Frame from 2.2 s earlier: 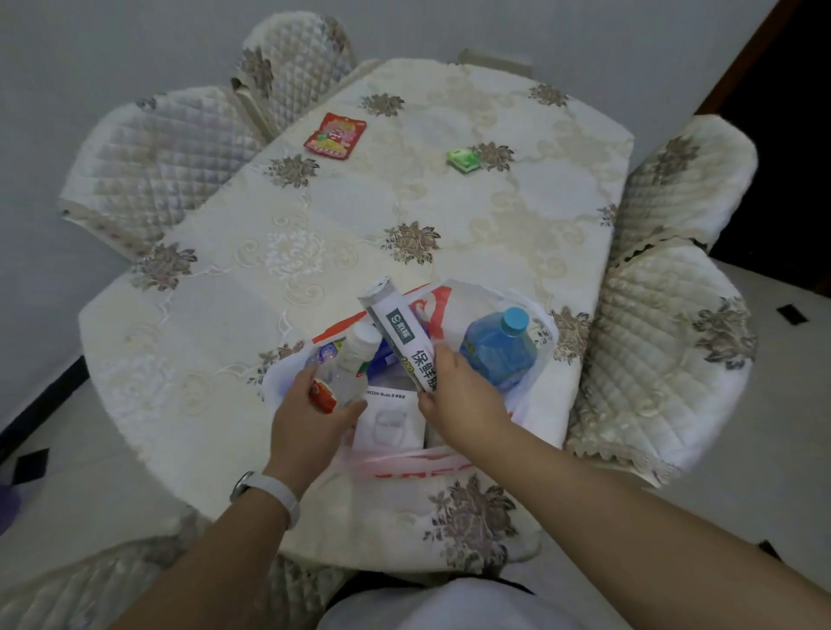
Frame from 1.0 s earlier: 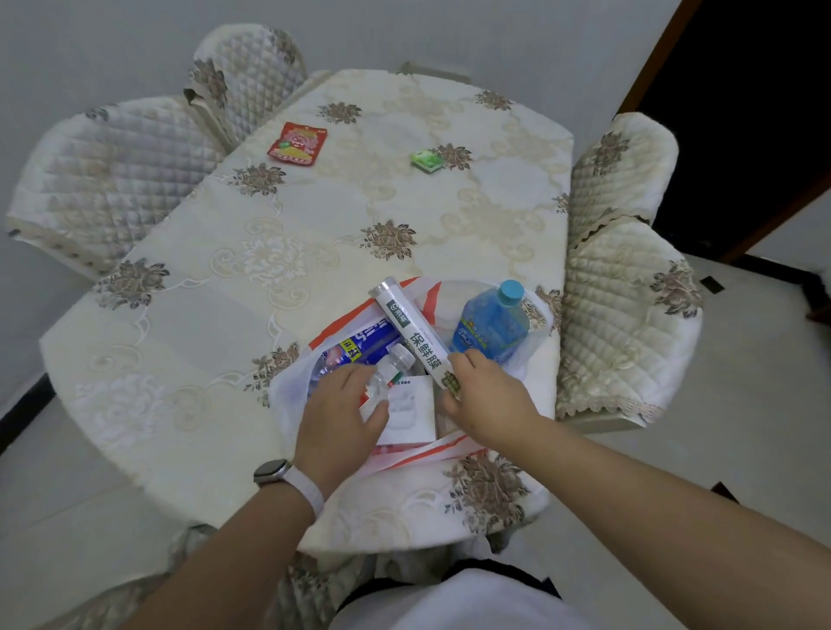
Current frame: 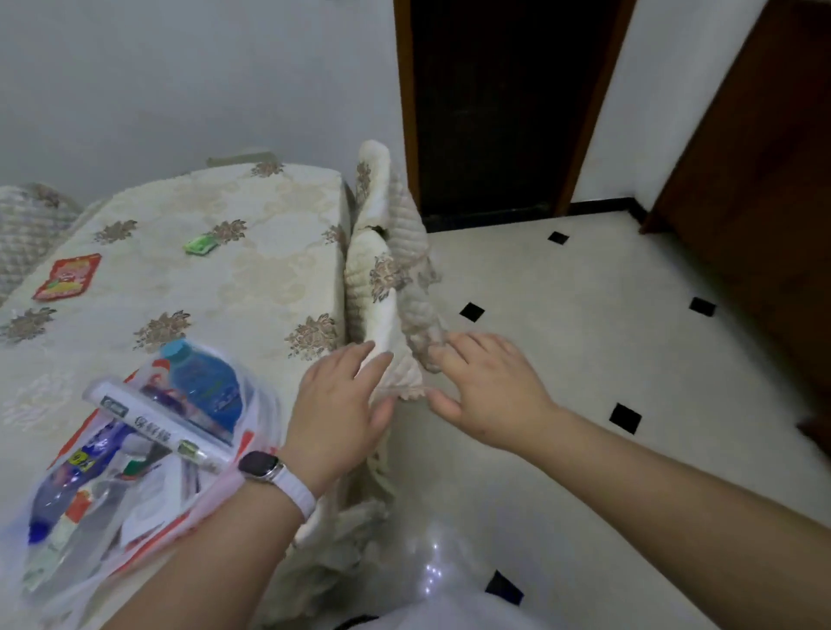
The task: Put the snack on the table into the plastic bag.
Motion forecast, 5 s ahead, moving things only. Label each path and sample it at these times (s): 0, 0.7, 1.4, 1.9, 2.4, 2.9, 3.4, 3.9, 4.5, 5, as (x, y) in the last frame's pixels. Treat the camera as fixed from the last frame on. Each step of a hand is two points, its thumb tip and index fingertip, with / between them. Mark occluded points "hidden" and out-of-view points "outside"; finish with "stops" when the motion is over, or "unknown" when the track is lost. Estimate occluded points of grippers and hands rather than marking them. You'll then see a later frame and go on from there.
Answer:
left hand: (389, 394)/(383, 362) (532, 256)/(527, 237) (556, 155)/(553, 144) (560, 105)/(550, 99) (468, 89)/(458, 87) (394, 70)/(382, 69) (353, 61)/(340, 58) (300, 83)/(286, 88) (205, 100)/(192, 108) (121, 103)/(106, 112)
right hand: (433, 391)/(445, 360) (581, 267)/(588, 254) (592, 158)/(596, 154) (593, 92)/(588, 96) (488, 70)/(481, 70) (412, 55)/(406, 58) (361, 35)/(349, 44) (302, 64)/(291, 69) (200, 76)/(189, 83) (117, 91)/(108, 101)

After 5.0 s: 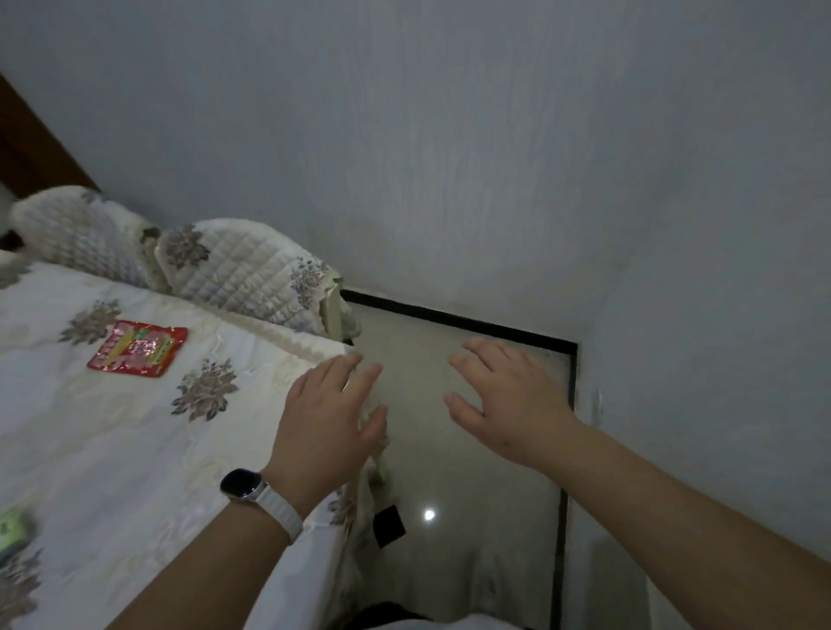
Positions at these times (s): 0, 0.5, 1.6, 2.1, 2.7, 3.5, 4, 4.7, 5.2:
red snack packet: (138, 348) (138, 348) (138, 348) (138, 354) (155, 365) (124, 358) (97, 464) outside hidden
small green pack: (10, 534) (10, 534) (10, 534) outside (7, 534) (75, 461) (101, 614) hidden hidden
left hand: (378, 408)/(370, 373) (290, 339)/(273, 326) (112, 393)/(83, 410) (20, 510)/outside (19, 514)/outside (82, 446)/(67, 441) (117, 586)/(102, 578) unknown
right hand: (454, 395)/(461, 368) (346, 300)/(348, 288) (155, 323)/(147, 316) (137, 360)/(125, 333) (138, 367)/(132, 345) (105, 349)/(90, 346) (69, 463)/(32, 462) outside unknown

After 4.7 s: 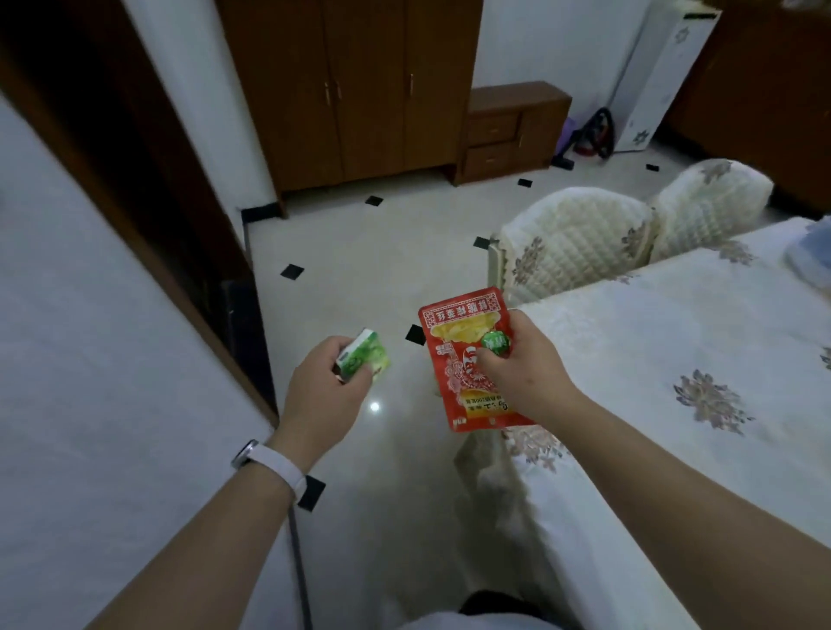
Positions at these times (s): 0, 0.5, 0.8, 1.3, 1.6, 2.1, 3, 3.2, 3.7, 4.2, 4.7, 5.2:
red snack packet: (475, 360) (390, 256) (394, 190) (405, 142) (426, 112) (494, 112) (627, 103) (658, 91) (721, 120) (820, 134) outside outside
small green pack: (361, 356) (301, 244) (318, 166) (339, 106) (365, 77) (450, 64) (595, 48) (624, 41) (704, 57) (816, 59) outside outside
left hand: (367, 366)/(366, 363) (307, 268)/(306, 261) (321, 193)/(321, 186) (342, 132)/(341, 123) (372, 107)/(371, 98) (451, 91)/(452, 82) (591, 75)/(594, 69) (621, 69)/(623, 62) (696, 87)/(699, 81) (801, 92)/(807, 84) outside outside
right hand: (478, 345)/(483, 324) (388, 239)/(395, 226) (392, 174)/(397, 163) (401, 126)/(408, 116) (422, 94)/(428, 88) (495, 94)/(502, 87) (631, 80)/(640, 78) (661, 68)/(670, 66) (729, 93)/(744, 93) outside outside outside

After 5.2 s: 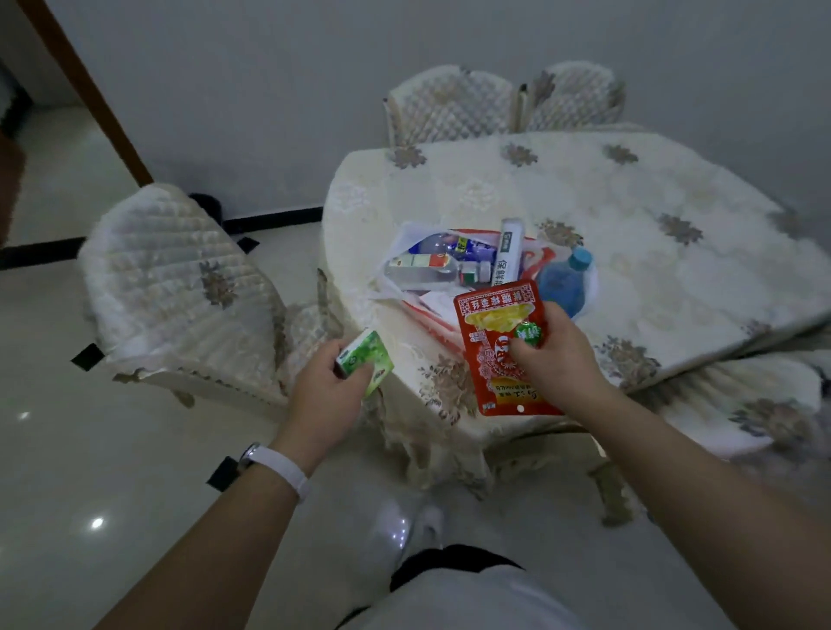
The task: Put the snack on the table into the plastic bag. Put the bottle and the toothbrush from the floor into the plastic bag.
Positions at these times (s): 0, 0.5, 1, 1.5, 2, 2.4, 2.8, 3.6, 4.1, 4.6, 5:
red snack packet: (508, 348) (497, 278) (472, 300) (469, 314) (469, 304) (469, 304) (469, 304) (469, 304) hidden hidden hidden
small green pack: (365, 360) (405, 277) (446, 230) (523, 234) hidden hidden hidden hidden hidden hidden hidden
left hand: (366, 363)/(367, 358) (402, 286)/(409, 276) (443, 238)/(445, 230) (517, 240)/(521, 234) (510, 255)/(519, 246) (435, 279)/(438, 259) (294, 340)/(296, 311) outside outside outside outside
right hand: (509, 335)/(516, 309) (514, 264)/(517, 248) (487, 275)/(494, 265) (492, 290)/(512, 288) (493, 292)/(508, 299) (464, 299)/(477, 287) (343, 328)/(360, 300) outside outside outside outside/(1, 110)

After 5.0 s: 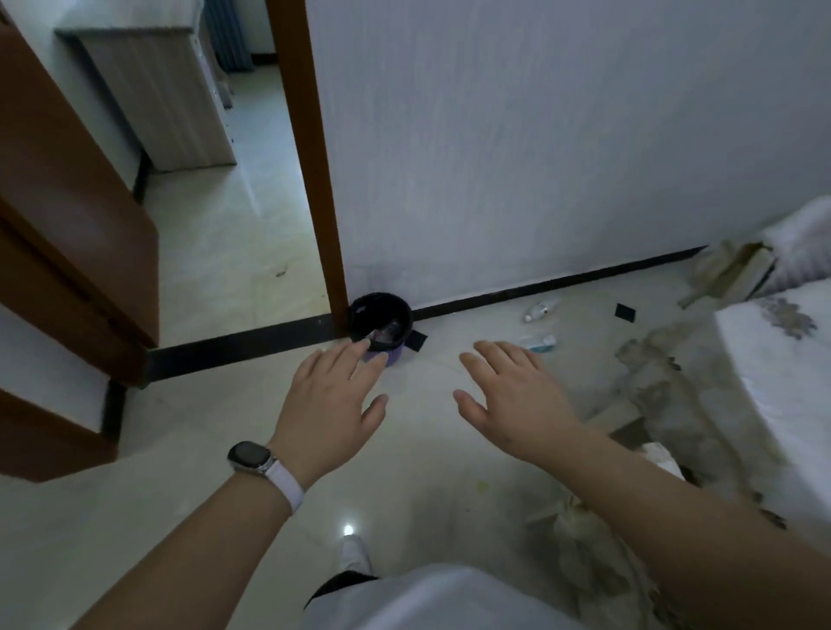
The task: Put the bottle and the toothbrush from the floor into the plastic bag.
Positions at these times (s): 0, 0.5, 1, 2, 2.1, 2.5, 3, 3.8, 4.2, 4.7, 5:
clear water bottle with red and white label: (540, 310) (540, 310) (540, 310) (540, 310) (540, 310) (540, 310) (540, 310) (548, 301) (582, 275) (628, 214) (656, 183)
toothbrush in clear plastic wrapper: (536, 344) (536, 344) (536, 344) (536, 344) (536, 344) (536, 344) (536, 344) (558, 332) (602, 298) (654, 238) (675, 212)
left hand: (379, 399)/(374, 366) (457, 282)/(461, 268) (542, 199)/(542, 191) (609, 184)/(611, 188) (607, 195)/(608, 199) (567, 269)/(567, 268) (550, 312)/(547, 303) (548, 303)/(552, 296) (582, 277)/(587, 268) (629, 216)/(637, 203) (653, 183)/(664, 170)
right hand: (462, 392)/(473, 365) (522, 305)/(539, 298) (594, 226)/(605, 232) (638, 206)/(650, 216) (630, 222)/(642, 230) (582, 298)/(591, 306) (544, 338)/(554, 351) (563, 328)/(568, 331) (604, 296)/(609, 299) (654, 241)/(658, 241) (676, 215)/(683, 218)

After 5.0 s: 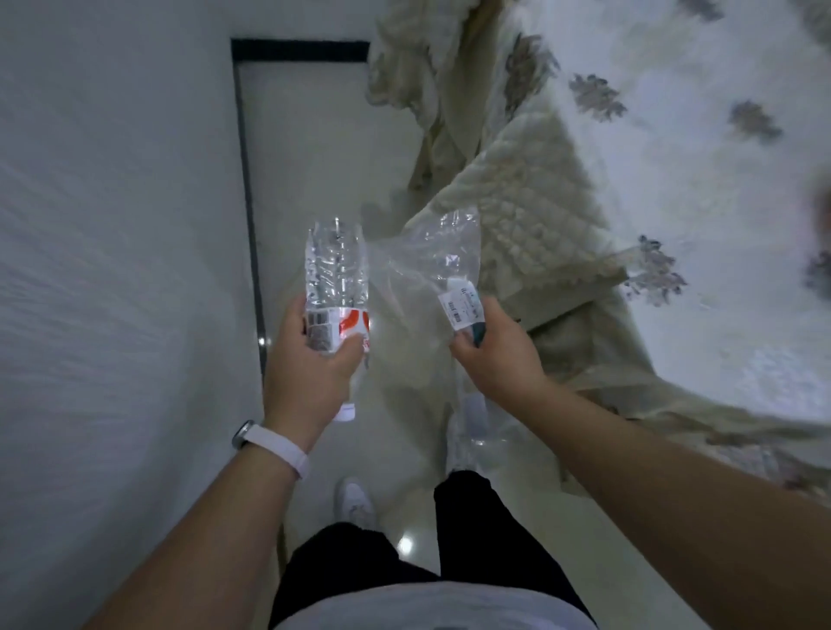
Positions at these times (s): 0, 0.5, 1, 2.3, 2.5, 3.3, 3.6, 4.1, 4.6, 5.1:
clear water bottle with red and white label: (338, 309) (624, 346) outside outside outside outside outside outside outside outside
toothbrush in clear plastic wrapper: (466, 338) (802, 438) outside outside outside outside outside outside outside outside
left hand: (359, 336)/(330, 293) (636, 395)/(626, 317) outside outside outside outside outside outside outside outside
right hand: (463, 331)/(467, 319) (795, 416)/(813, 386) outside outside outside outside outside outside outside outside

